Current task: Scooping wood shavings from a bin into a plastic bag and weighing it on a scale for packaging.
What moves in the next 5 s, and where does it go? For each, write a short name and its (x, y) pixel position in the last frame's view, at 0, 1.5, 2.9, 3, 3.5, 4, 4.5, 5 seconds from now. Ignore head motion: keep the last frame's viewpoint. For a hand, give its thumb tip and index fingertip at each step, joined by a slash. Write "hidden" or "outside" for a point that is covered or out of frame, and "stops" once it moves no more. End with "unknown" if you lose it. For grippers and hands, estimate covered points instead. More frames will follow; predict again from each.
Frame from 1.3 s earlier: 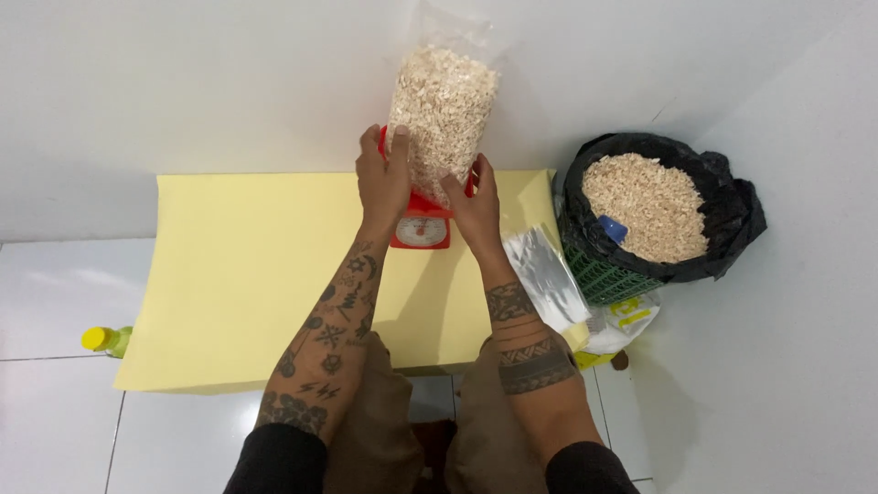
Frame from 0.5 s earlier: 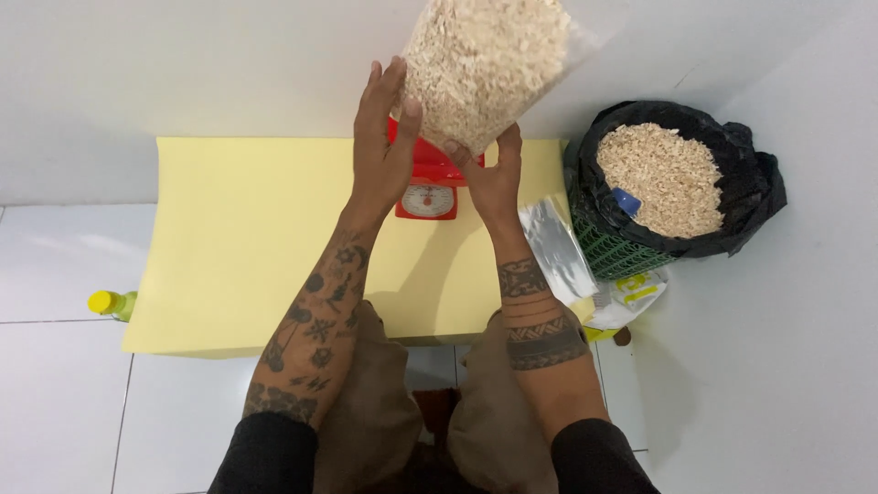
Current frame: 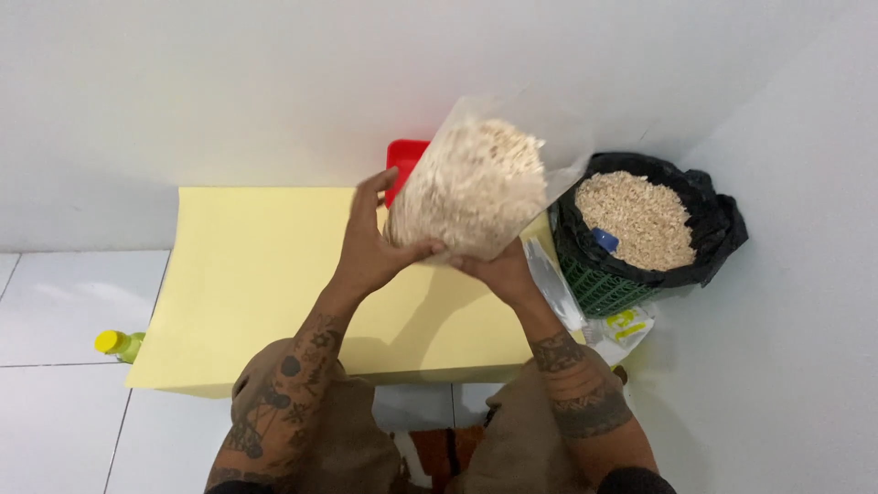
clear plastic bag of wood shavings: (473, 185) (514, 251) (517, 271) (517, 271) (520, 273) stops
blue plastic scoop: (604, 240) (602, 252) (624, 239) (625, 239) (627, 236) (643, 223) stops
left hand: (442, 255)/(392, 169) (518, 286)/(480, 221) (517, 302)/(492, 251) (516, 302)/(493, 251) (521, 304)/(497, 253) stops
right hand: (443, 266)/(474, 212) (597, 257)/(607, 246) (629, 238)/(623, 231) (634, 240)/(628, 232) (641, 238)/(635, 230) (678, 242)/(674, 237) stops

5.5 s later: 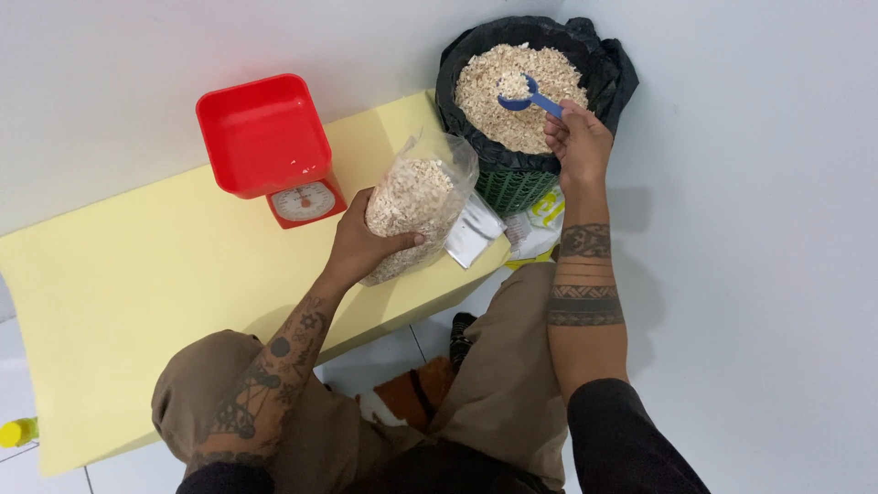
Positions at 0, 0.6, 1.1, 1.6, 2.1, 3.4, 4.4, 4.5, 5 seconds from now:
clear plastic bag of wood shavings: (416, 204) (402, 208) (371, 229) (329, 243) (336, 253) (327, 252) (328, 260) stops
blue plastic scoop: (528, 96) (459, 137) (387, 175) (353, 200) (326, 208) (311, 210) (301, 246) (305, 247) (317, 233)
left hand: (426, 240)/(389, 191) (415, 239)/(380, 194) (385, 256)/(342, 206) (365, 265)/(304, 200) (302, 216)/(287, 197) (266, 213)/(285, 190) (279, 218)/(293, 192) stops
right hand: (568, 113)/(564, 103) (514, 131)/(502, 121) (436, 174)/(420, 164) (392, 195)/(380, 188) (344, 200)/(330, 175) (337, 192)/(332, 198) (283, 225)/(286, 230) (295, 221)/(296, 226) (313, 204)/(315, 209)

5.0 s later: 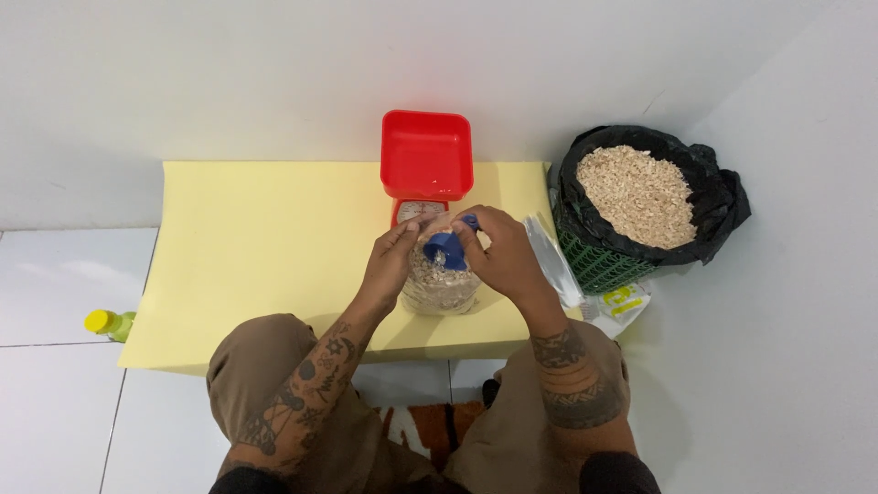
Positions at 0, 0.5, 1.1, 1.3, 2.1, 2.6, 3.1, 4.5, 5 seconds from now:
clear plastic bag of wood shavings: (442, 272) (440, 273) (441, 271) (441, 272) (439, 271) (438, 272) (449, 269) (468, 262) (466, 261)
blue plastic scoop: (447, 246) (441, 238) (447, 249) (445, 246) (444, 248) (449, 251) (462, 246) (492, 233) (484, 233)
left hand: (418, 223)/(437, 209) (414, 225)/(433, 213) (413, 226)/(432, 215) (413, 226)/(432, 213) (412, 224)/(430, 213) (429, 295)/(414, 230) (453, 310)/(436, 246) (469, 300)/(456, 234) (468, 297)/(454, 239)
right hand: (455, 221)/(452, 225) (450, 226)/(449, 223) (451, 227)/(450, 227) (449, 227)/(446, 228) (442, 237)/(441, 241) (452, 237)/(452, 241) (478, 231)/(470, 238) (507, 216)/(502, 217) (504, 219)/(497, 218)

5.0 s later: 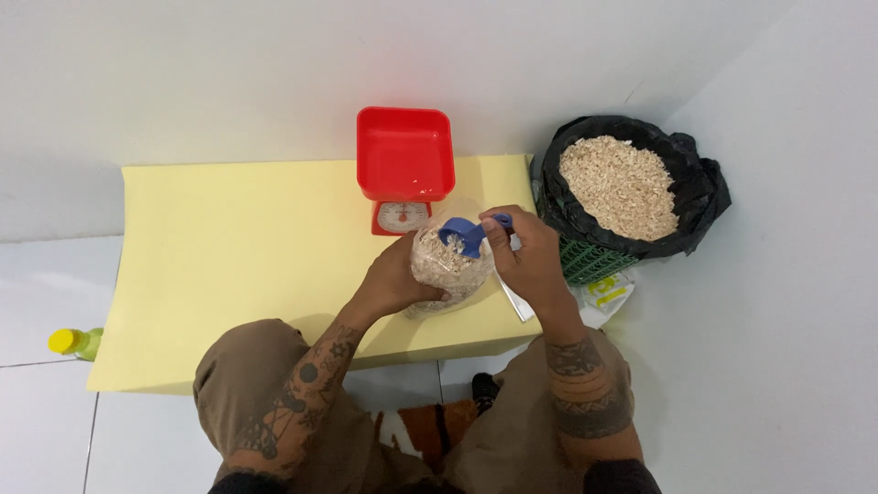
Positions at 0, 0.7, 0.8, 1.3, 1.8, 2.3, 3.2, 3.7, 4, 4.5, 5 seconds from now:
clear plastic bag of wood shavings: (450, 261) (452, 249) (453, 246) (446, 251) (443, 259) (446, 257) (450, 265) (448, 263) (451, 262) (461, 254) (465, 251)
blue plastic scoop: (468, 233) (488, 210) (485, 206) (480, 220) (467, 234) (465, 234) (462, 245) (455, 247) (465, 238) (478, 232) (506, 217)
left hand: (454, 299)/(437, 238) (448, 286)/(436, 229) (448, 285)/(435, 228) (447, 287)/(429, 228) (450, 288)/(430, 228) (453, 291)/(433, 231) (459, 294)/(439, 237) (460, 292)/(438, 234) (461, 295)/(437, 234) (476, 282)/(444, 226) (480, 275)/(446, 220)
right hand: (487, 218)/(480, 217) (531, 209)/(521, 204) (524, 211)/(516, 208) (518, 215)/(510, 212) (494, 217)/(489, 218) (483, 222)/(477, 220) (474, 228)/(467, 226) (473, 228)/(473, 232) (489, 226)/(482, 227) (508, 231)/(500, 229) (558, 208)/(548, 201)

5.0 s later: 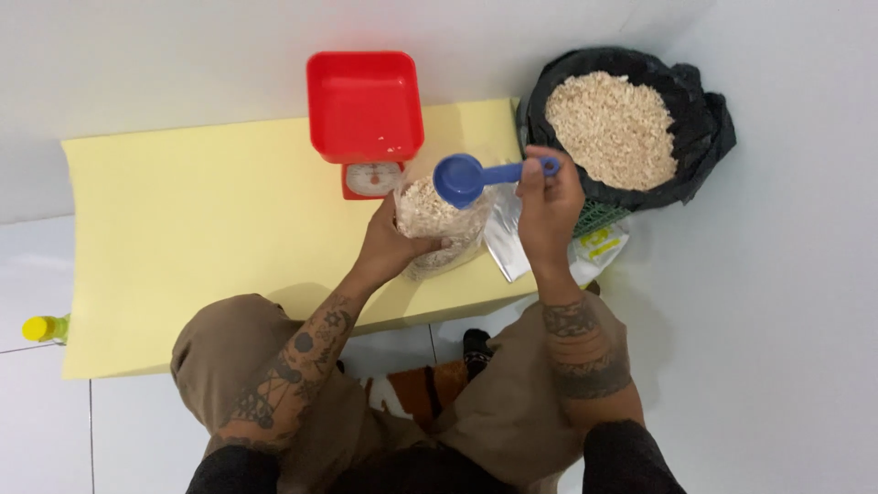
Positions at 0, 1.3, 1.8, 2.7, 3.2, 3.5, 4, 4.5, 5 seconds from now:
clear plastic bag of wood shavings: (439, 217) (448, 210) (421, 184) (473, 91) (457, 80) (433, 77) (425, 72) (411, 57) (379, 37)
blue plastic scoop: (480, 177) (573, 156) stops
left hand: (455, 243)/(417, 182) (459, 249)/(428, 189) (422, 223)/(386, 159) (366, 178)/(368, 178) (348, 164)/(347, 154) (330, 162)/(329, 151) (303, 149)/(312, 146) (307, 106)/(319, 77) (300, 82)/(320, 62)
right hand: (537, 164)/(527, 156) (556, 145)/(605, 116) (438, 261)/(454, 151) (455, 161)/(507, 90) (435, 145)/(492, 78) (411, 146)/(465, 81) (416, 135)/(469, 82) (373, 134)/(452, 71) (364, 116)/(427, 49)

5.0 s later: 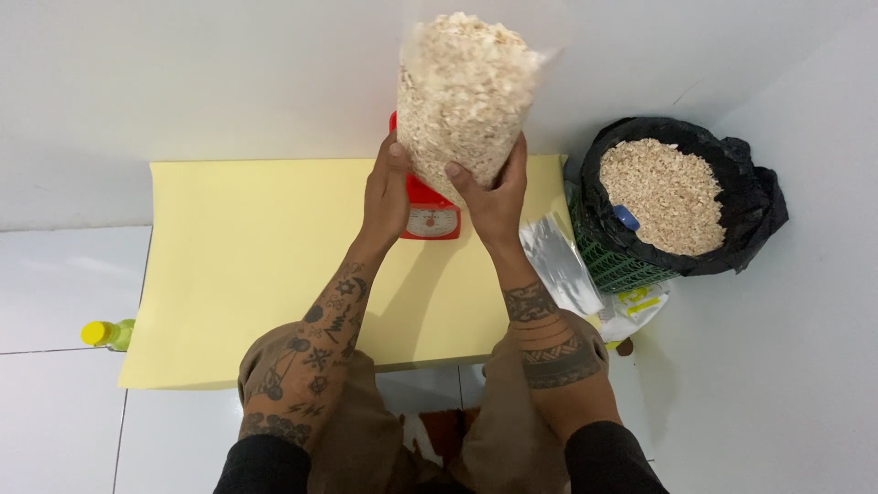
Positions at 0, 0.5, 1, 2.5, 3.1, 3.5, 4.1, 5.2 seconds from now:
clear plastic bag of wood shavings: (464, 100) (447, 100) (440, 101) (452, 100) stops
left hand: (399, 139)/(410, 119) (458, 150)/(399, 112) (435, 165)/(387, 130) (396, 174)/(363, 159) (399, 178)/(372, 162) (400, 178)/(375, 162) (402, 179)/(377, 164) (408, 172)/(396, 137)
right hand: (443, 169)/(506, 114) (440, 151)/(489, 101) (441, 172)/(483, 121) (495, 160)/(535, 138) (487, 164)/(525, 139) (483, 166)/(521, 139) (481, 168)/(517, 141) (455, 165)/(493, 125)

